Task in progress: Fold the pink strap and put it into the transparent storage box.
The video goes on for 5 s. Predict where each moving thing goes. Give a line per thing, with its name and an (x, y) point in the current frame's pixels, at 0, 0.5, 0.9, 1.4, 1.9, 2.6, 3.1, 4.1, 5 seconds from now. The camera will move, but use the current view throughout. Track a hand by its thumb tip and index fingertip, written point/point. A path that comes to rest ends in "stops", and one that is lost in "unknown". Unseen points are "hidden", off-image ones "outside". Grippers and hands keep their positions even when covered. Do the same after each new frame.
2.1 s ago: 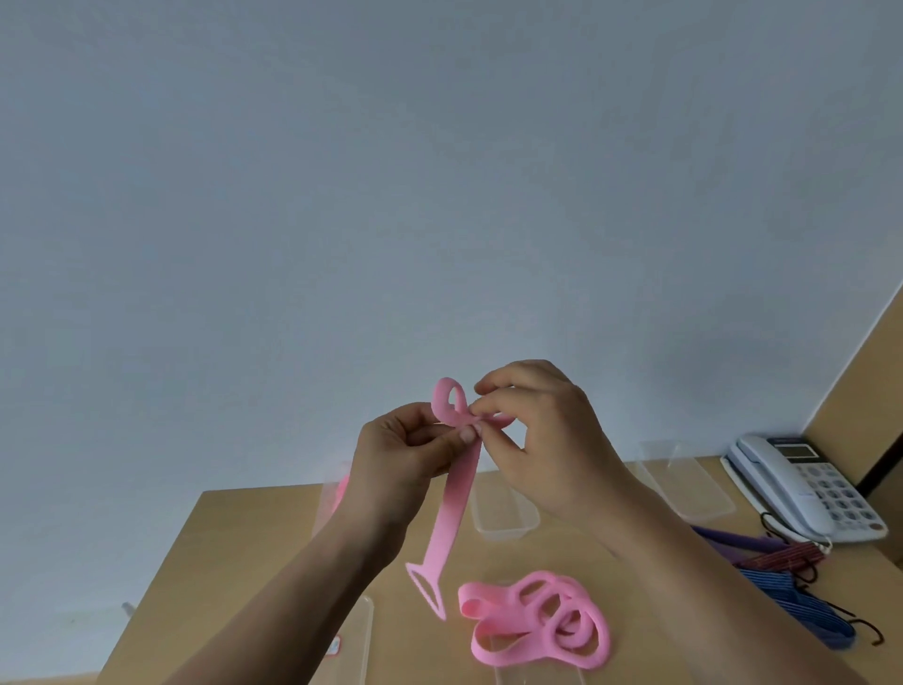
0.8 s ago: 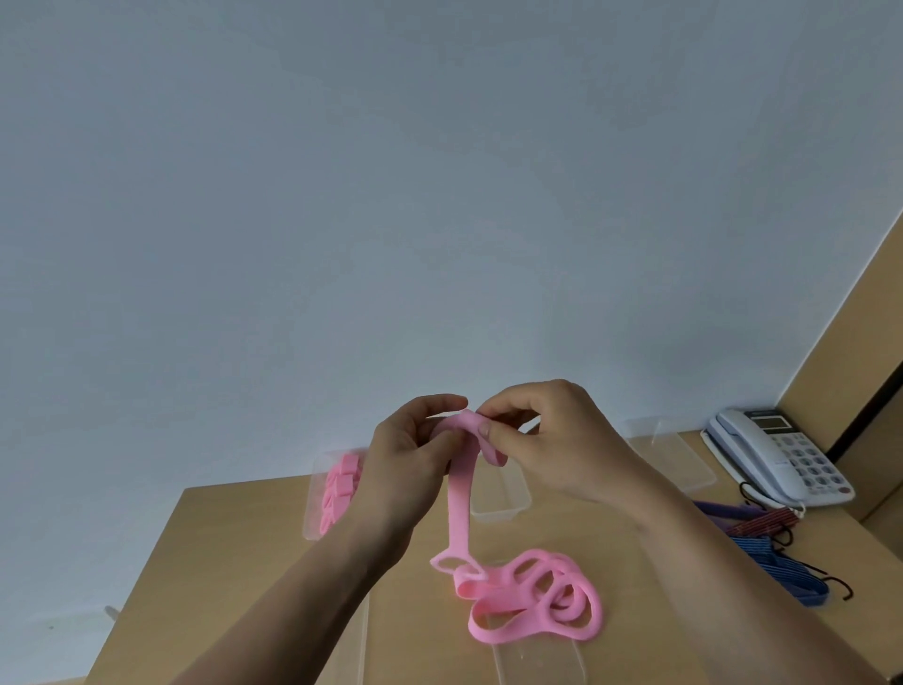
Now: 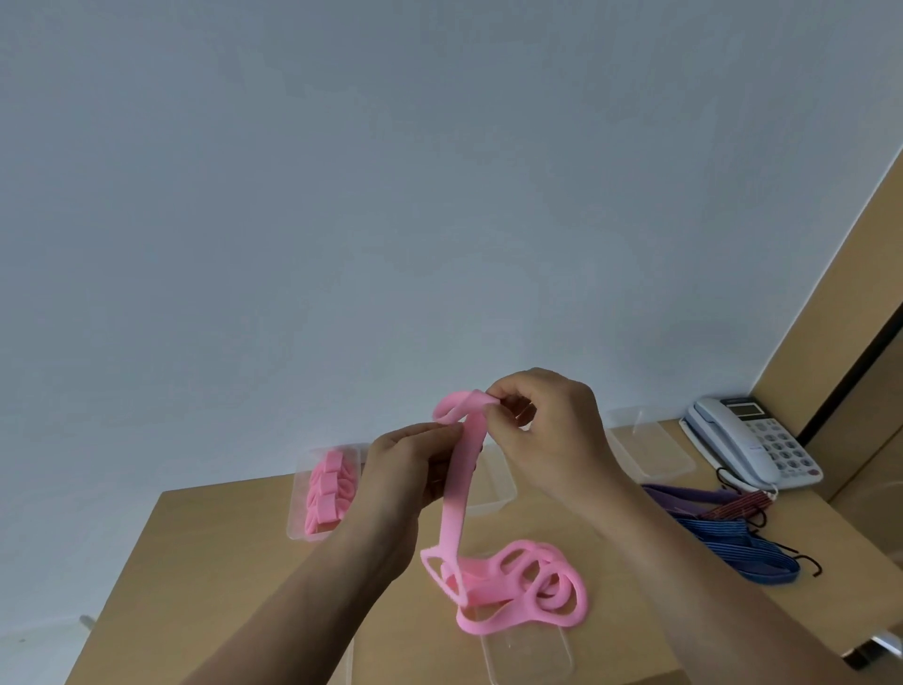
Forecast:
pink strap with loop handles: (463, 466) (460, 462) (459, 463) (465, 466) (470, 474) (464, 476) (479, 465) (479, 488) (492, 480)
left hand: (464, 434)/(480, 441) (458, 417)/(475, 429) (474, 413)/(481, 424) (471, 430)/(483, 422) (489, 441)/(495, 443) (467, 422)/(477, 419) (486, 445)/(484, 432) (487, 447)/(494, 434) (473, 435)/(473, 443)
right hand: (495, 406)/(489, 410) (498, 412)/(488, 403) (489, 412)/(481, 407) (482, 407)/(481, 396) (499, 422)/(488, 421) (505, 423)/(508, 389) (494, 422)/(486, 421) (489, 432)/(476, 431) (494, 435)/(488, 428)

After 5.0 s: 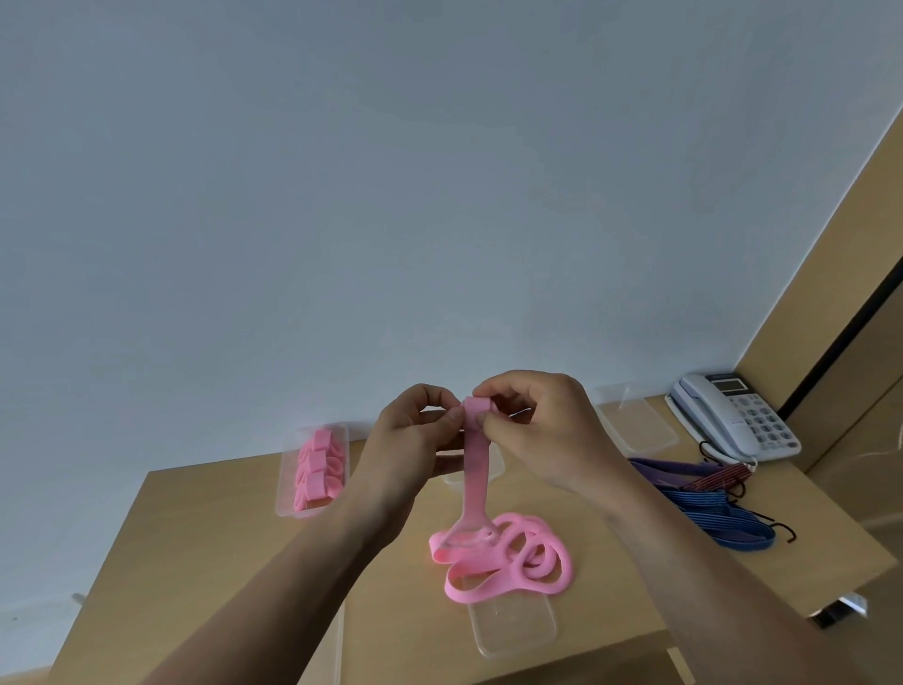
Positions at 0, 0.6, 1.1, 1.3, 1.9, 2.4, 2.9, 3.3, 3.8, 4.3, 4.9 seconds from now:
left hand: (458, 410)/(458, 418) (465, 425)/(463, 405) (455, 407)/(462, 406) (454, 412)/(461, 406) (473, 437)/(488, 442) (475, 415)/(485, 418) (477, 435)/(479, 409) (464, 408)/(462, 422) (455, 399)/(457, 414) (474, 446)/(493, 439) (482, 434)/(492, 428)
right hand: (479, 410)/(473, 403) (486, 403)/(481, 399) (487, 402)/(482, 399) (485, 402)/(480, 395) (498, 407)/(493, 396) (493, 408)/(479, 396) (488, 423)/(472, 394) (490, 423)/(479, 398) (493, 423)/(480, 398) (496, 425)/(489, 401) (491, 426)/(479, 408)

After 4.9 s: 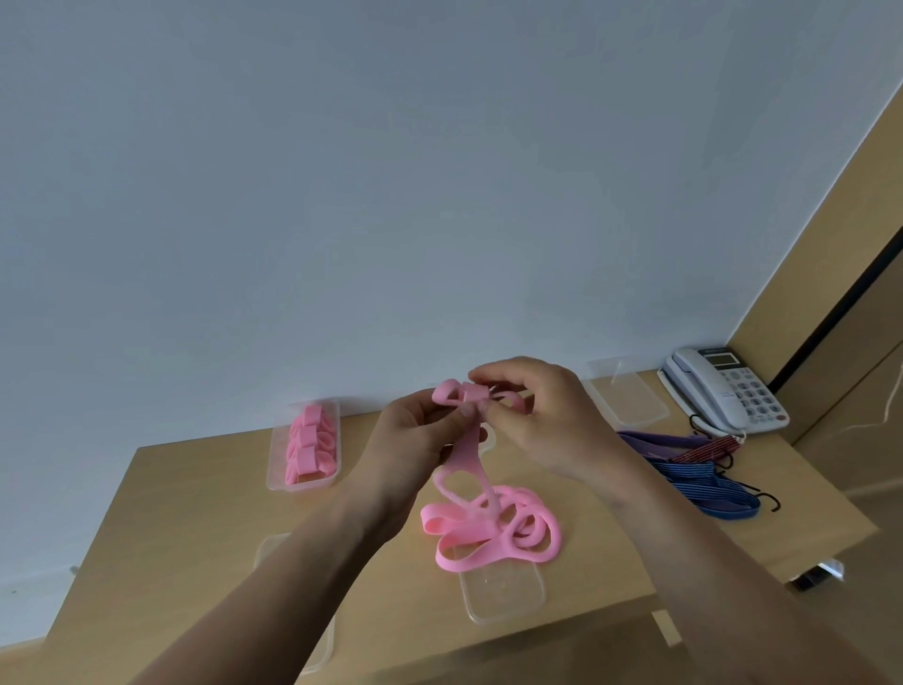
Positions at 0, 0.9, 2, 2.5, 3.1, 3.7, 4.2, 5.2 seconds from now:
pink strap with loop handles: (468, 431) (467, 422) (428, 463) (432, 474) (459, 438) (441, 408) stops
pink strap with loop handles: (498, 548) (498, 548) (498, 548) (498, 548) (498, 548) (498, 548) (498, 548) (474, 464)
left hand: (470, 405)/(481, 400) (460, 416)/(475, 435) (414, 466)/(443, 459) (420, 436)/(444, 454) (449, 402)/(473, 420) (428, 428)/(429, 425) (432, 434)/(421, 425) (483, 493)/(466, 450)
right hand: (479, 398)/(468, 379) (474, 399)/(464, 370) (429, 467)/(425, 456) (432, 517)/(435, 468) (470, 441)/(467, 422) (454, 402)/(450, 402) (465, 410)/(457, 397) (499, 441)/(474, 428)

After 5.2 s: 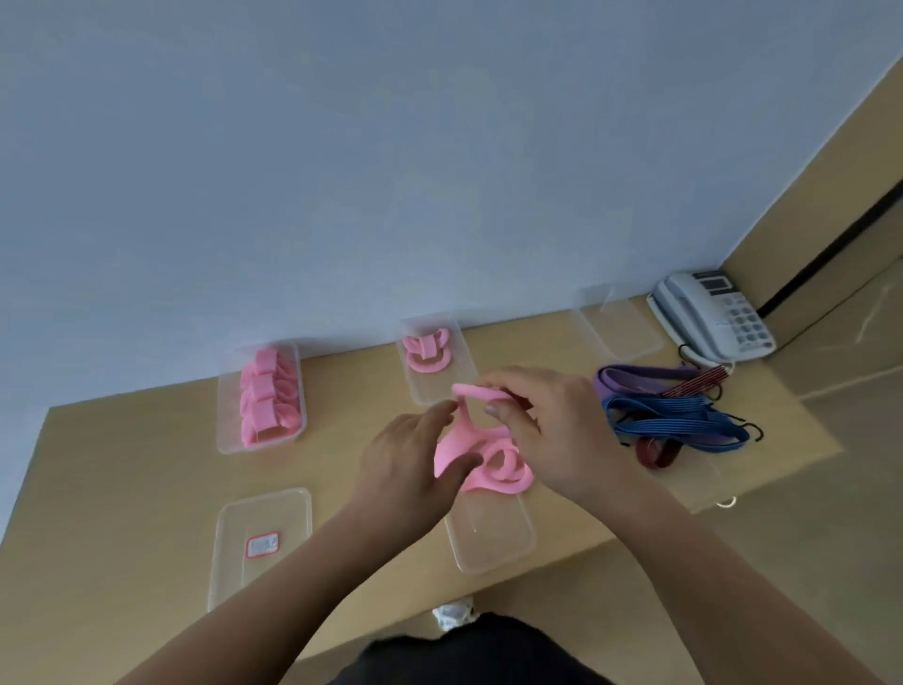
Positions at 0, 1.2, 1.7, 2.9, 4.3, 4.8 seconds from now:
pink strap with loop handles: (467, 422) (515, 307) (524, 334) (501, 340) (506, 363) (499, 378)
left hand: (478, 456)/(456, 406) (529, 214)/(539, 247) (535, 230)/(564, 224) (501, 292)/(509, 278) (551, 283)/(534, 311) (505, 318)/(523, 304)
right hand: (500, 401)/(470, 387) (554, 215)/(533, 194) (546, 222)/(533, 194) (530, 287)/(515, 281) (532, 291)/(529, 289) (535, 304)/(521, 289)

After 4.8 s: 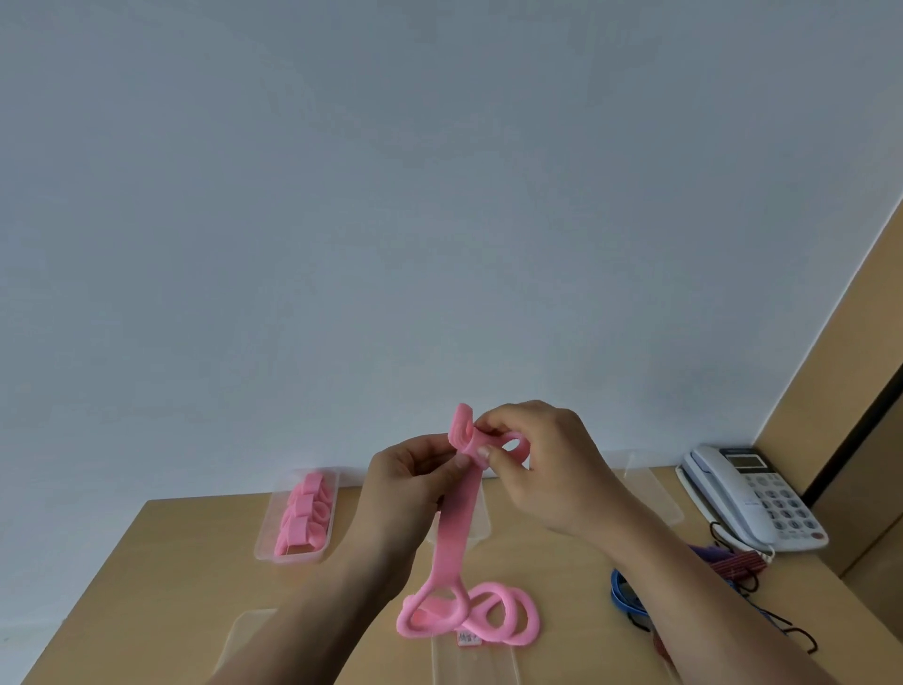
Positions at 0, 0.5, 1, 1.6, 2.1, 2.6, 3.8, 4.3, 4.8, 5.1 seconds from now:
pink strap with loop handles: (459, 501) (468, 505) (465, 504) (464, 505) (464, 495) (470, 500) (376, 509) (318, 528) (361, 530) (416, 516)
left hand: (465, 455)/(478, 446) (478, 444)/(487, 454) (479, 472)/(472, 446) (463, 463)/(476, 476) (472, 460)/(483, 470) (467, 486)/(481, 489) (383, 534)/(401, 484) (338, 530)/(366, 510) (373, 508)/(387, 518) (417, 497)/(428, 528)
right hand: (484, 446)/(473, 434) (485, 453)/(478, 442) (485, 460)/(467, 443) (481, 454)/(476, 436) (485, 456)/(481, 447) (484, 471)/(480, 456) (402, 493)/(386, 466) (369, 531)/(360, 517) (387, 577)/(396, 548) (428, 543)/(427, 518)

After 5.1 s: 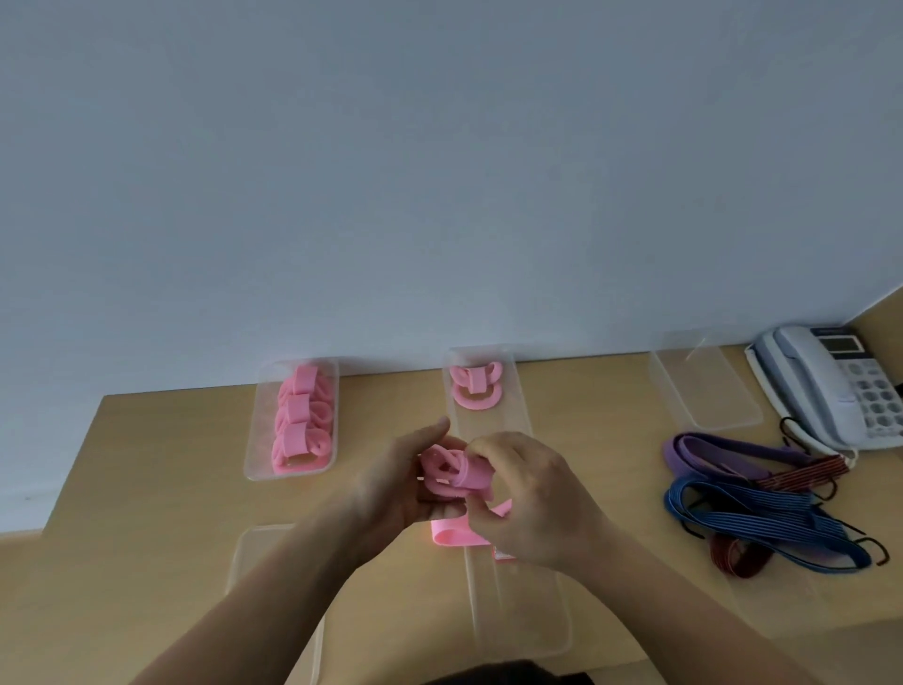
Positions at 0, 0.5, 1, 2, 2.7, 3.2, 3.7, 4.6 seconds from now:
pink strap with loop handles: (457, 472) (482, 390) (478, 404) (495, 425) stops
pink strap with loop handles: (461, 532) (461, 532) (461, 532) (504, 522) (612, 667) (714, 603) (736, 583) (715, 533)
left hand: (450, 427)/(465, 457) (448, 412)/(448, 416) (451, 430)/(449, 424) (489, 526)/(496, 486) (688, 519)/(705, 492) (753, 477)/(749, 444) (756, 425)/(811, 428) (731, 464)/(752, 414)
right hand: (470, 491)/(468, 460) (493, 418)/(484, 371) (488, 415)/(486, 404) (539, 489)/(537, 482) (802, 510)/(826, 491) (811, 442)/(823, 443) (812, 424)/(815, 409) (783, 451)/(757, 431)

